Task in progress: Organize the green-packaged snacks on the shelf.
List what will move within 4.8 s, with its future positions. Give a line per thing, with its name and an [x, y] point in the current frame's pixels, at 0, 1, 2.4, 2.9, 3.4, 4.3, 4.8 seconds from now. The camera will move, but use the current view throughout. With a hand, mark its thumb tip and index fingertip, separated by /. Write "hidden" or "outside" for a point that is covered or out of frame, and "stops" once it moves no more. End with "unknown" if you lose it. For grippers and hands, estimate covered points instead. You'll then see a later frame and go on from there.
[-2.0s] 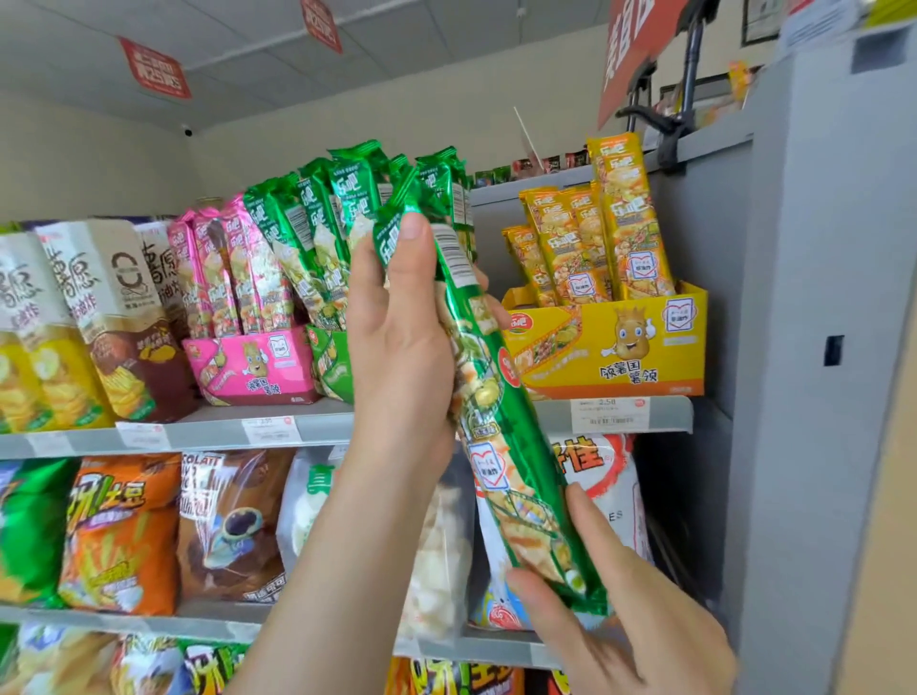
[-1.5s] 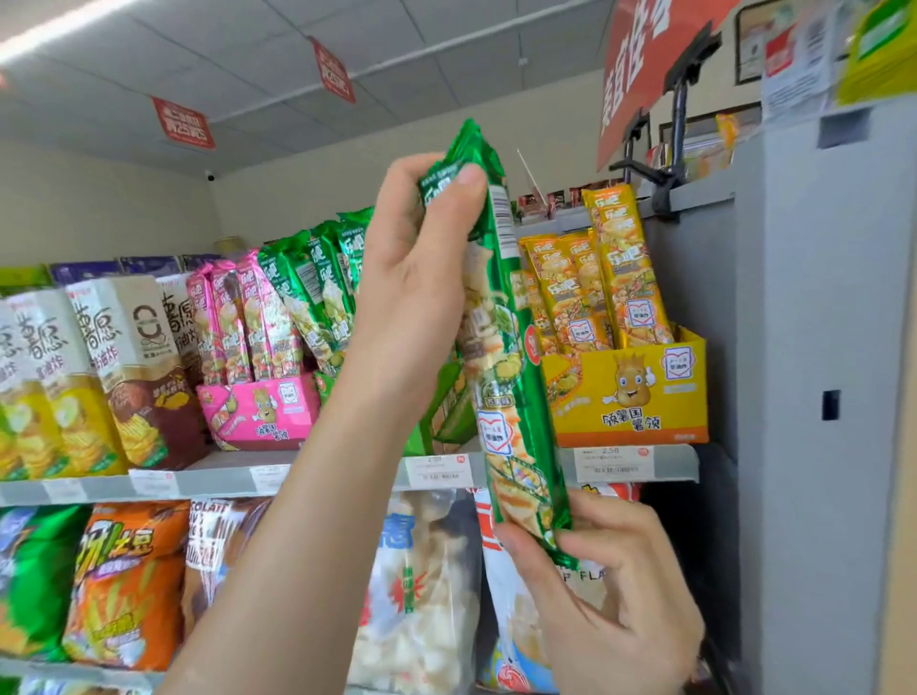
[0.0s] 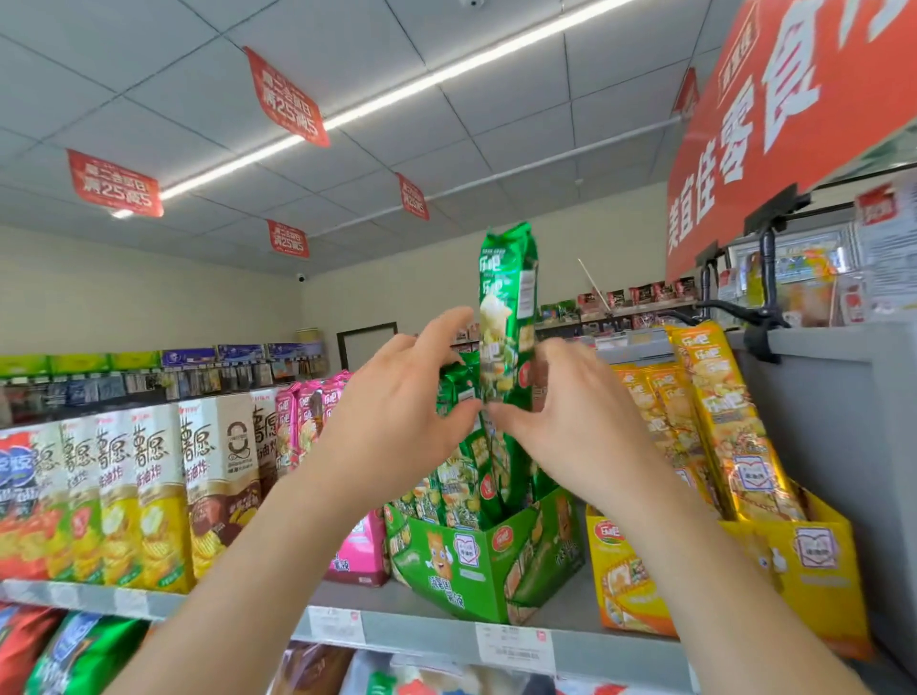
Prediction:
green snack packet: [507, 344] [503, 435] [498, 423] stops
green snack packet: hidden hidden [673, 479] [647, 556] [550, 694] outside [595, 686]
left hand: [481, 403]/[474, 306] [506, 381]/[497, 352] [692, 598]/[667, 512] outside/[637, 554] outside outside [577, 668]/[577, 587]
right hand: [480, 400]/[523, 377] [503, 383]/[517, 337] [758, 375]/[700, 357] [706, 406]/[634, 396] [576, 430]/[568, 449] [656, 543]/[620, 506] outside/[604, 636]

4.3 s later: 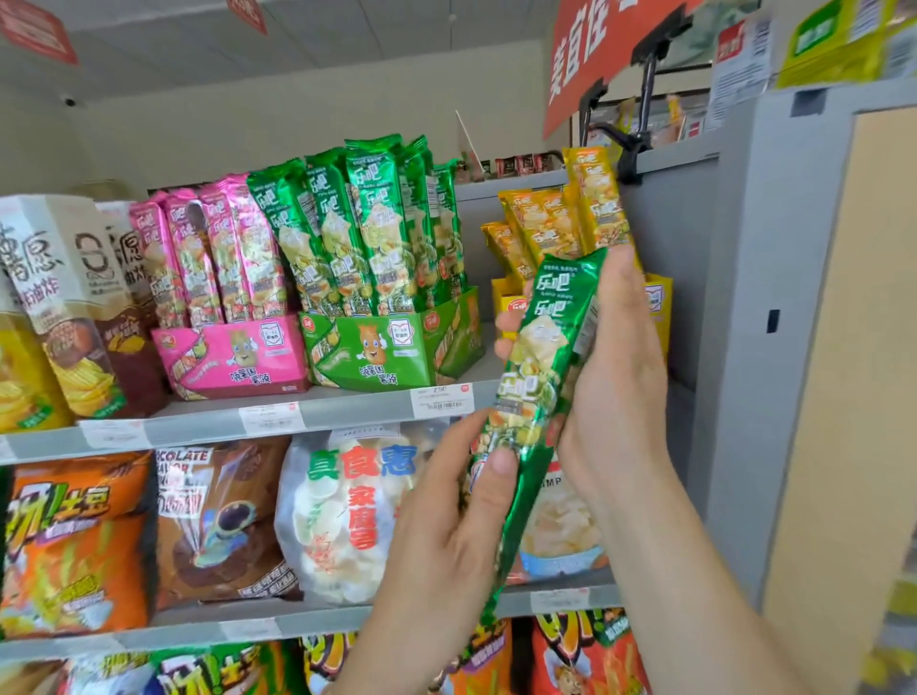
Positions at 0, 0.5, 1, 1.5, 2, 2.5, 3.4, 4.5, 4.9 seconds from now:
green snack packet: [527, 416] [537, 368] [570, 404] [574, 400] [589, 375] [558, 345] [531, 343] [629, 160] [548, 50]
left hand: [519, 469]/[505, 399] [529, 347]/[518, 313] [496, 256]/[519, 278] [476, 252]/[518, 261] [570, 290]/[526, 290] [546, 321]/[525, 310] [517, 346]/[506, 322] [495, 181]/[486, 161] [436, 175]/[418, 151]
right hand: [593, 247]/[548, 258] [563, 411]/[530, 352] [596, 450]/[570, 396] [617, 435]/[555, 422] [636, 414]/[597, 386] [604, 427]/[590, 374] [609, 453]/[618, 418] [589, 93]/[643, 17] [533, 2]/outside

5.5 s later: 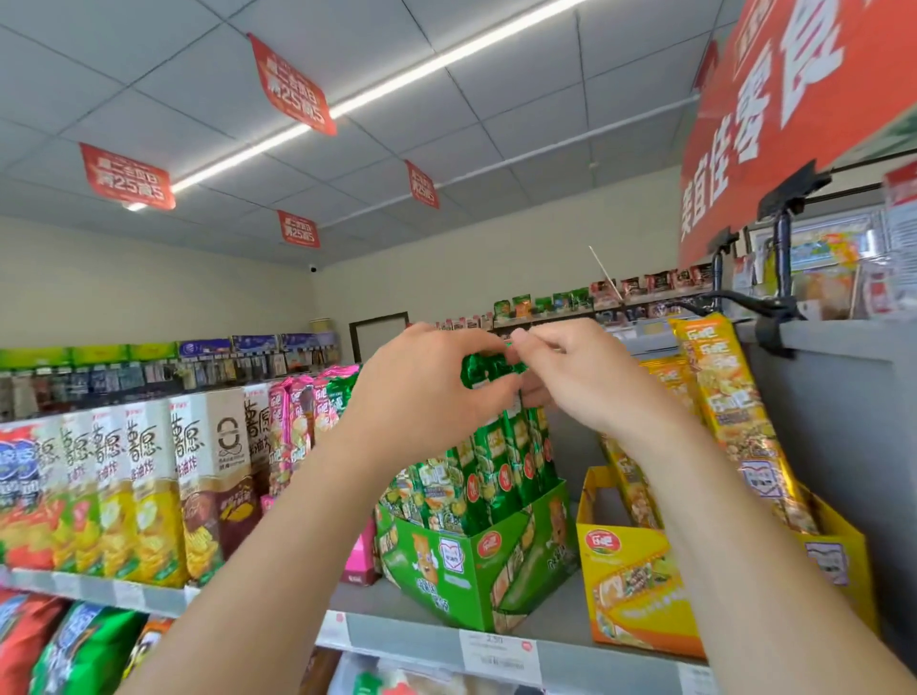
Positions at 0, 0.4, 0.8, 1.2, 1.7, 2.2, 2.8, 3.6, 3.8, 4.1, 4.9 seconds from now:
green snack packet: hidden hidden [567, 244] [646, 386] [655, 665] outside outside [739, 643] [664, 630] [692, 648] [644, 579]
left hand: [515, 370]/[514, 338] [505, 360]/[495, 351] [498, 362]/[494, 346] [497, 333]/[508, 317] outside/[672, 650] outside outside outside outside outside outside
right hand: [511, 330]/[498, 368] [506, 380]/[515, 335] [590, 188]/[623, 111] [713, 240]/[692, 169] [685, 530]/[595, 490] [799, 573]/[745, 606] outside/[677, 669] [762, 616]/[711, 525] outside/[657, 580] outside/[622, 623] [649, 680]/[625, 537]

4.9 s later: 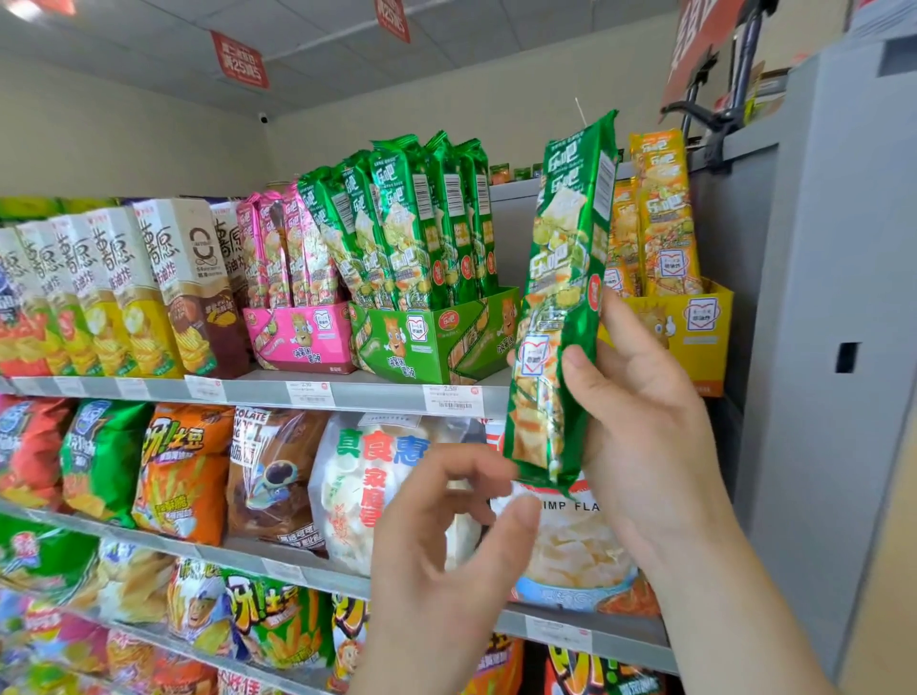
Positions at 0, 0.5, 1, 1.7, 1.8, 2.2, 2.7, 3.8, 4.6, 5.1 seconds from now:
green snack packet: [562, 301] [577, 296] [568, 253] [557, 94] [544, 108] [497, 226] [501, 229] hidden hidden hidden
green snack packet: hidden hidden hidden hidden hidden hidden hidden [411, 259] [402, 208] hidden
left hand: [534, 500]/[521, 477] [551, 480]/[529, 430] [544, 401]/[518, 366] [504, 131]/[489, 109] [493, 149]/[484, 143] [470, 150]/[472, 156] [406, 242]/[448, 114] [432, 223]/[444, 148] [421, 159]/[420, 88] unknown
right hand: [554, 359]/[553, 279] [555, 330]/[532, 303] [568, 210]/[590, 143] [555, 66]/outside [543, 81]/outside [485, 168]/[493, 154] [478, 170]/[498, 118] [459, 157]/[456, 143] [450, 167]/[444, 140] unknown

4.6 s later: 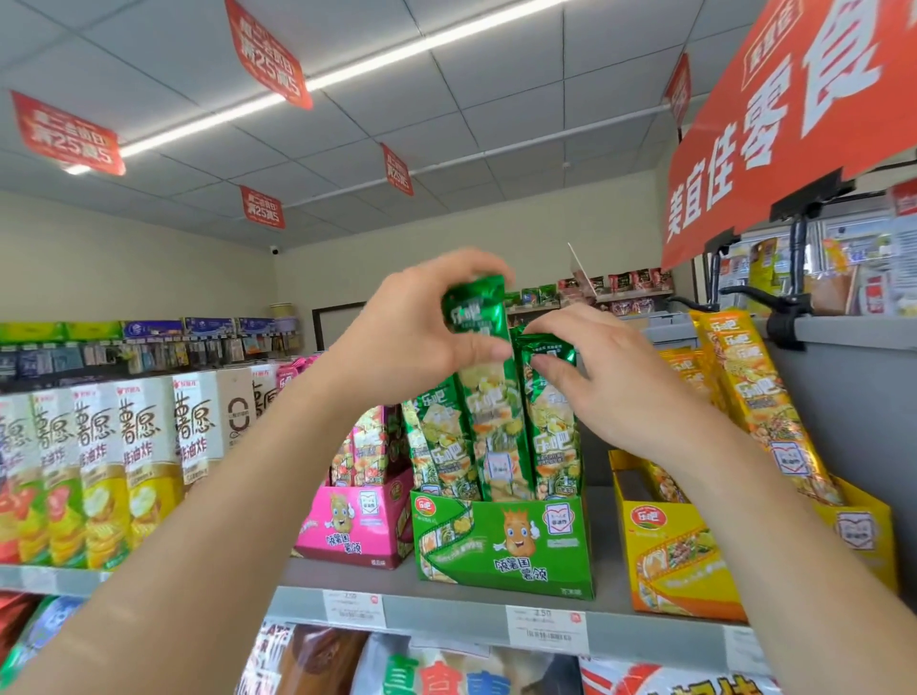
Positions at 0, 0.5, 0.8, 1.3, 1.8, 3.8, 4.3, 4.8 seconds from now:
green snack packet: [490, 401] hidden hidden hidden hidden [401, 656] [469, 589] [534, 674]

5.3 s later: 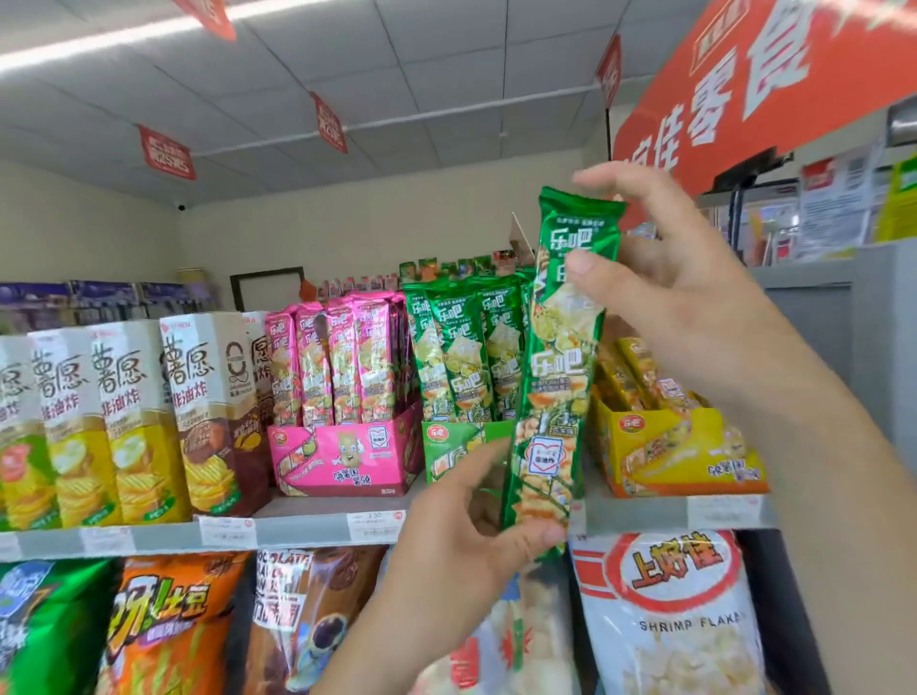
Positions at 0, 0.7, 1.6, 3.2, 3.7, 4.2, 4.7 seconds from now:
green snack packet: [556, 370] [511, 226] [507, 367] stops
green snack packet: hidden hidden hidden [652, 349] [614, 457] [600, 574] [619, 642]
left hand: [565, 529]/[543, 448] [493, 344]/[474, 258] [527, 332]/[480, 286] [502, 302]/[513, 278] [631, 489]/[618, 458] [644, 579]/[601, 491] outside/[613, 596]
right hand: [570, 261]/[568, 193] [508, 124]/[507, 114] [505, 232]/[503, 253] [730, 201]/[735, 182] [636, 290]/[630, 287] [642, 406]/[586, 380] [649, 565]/[609, 507]

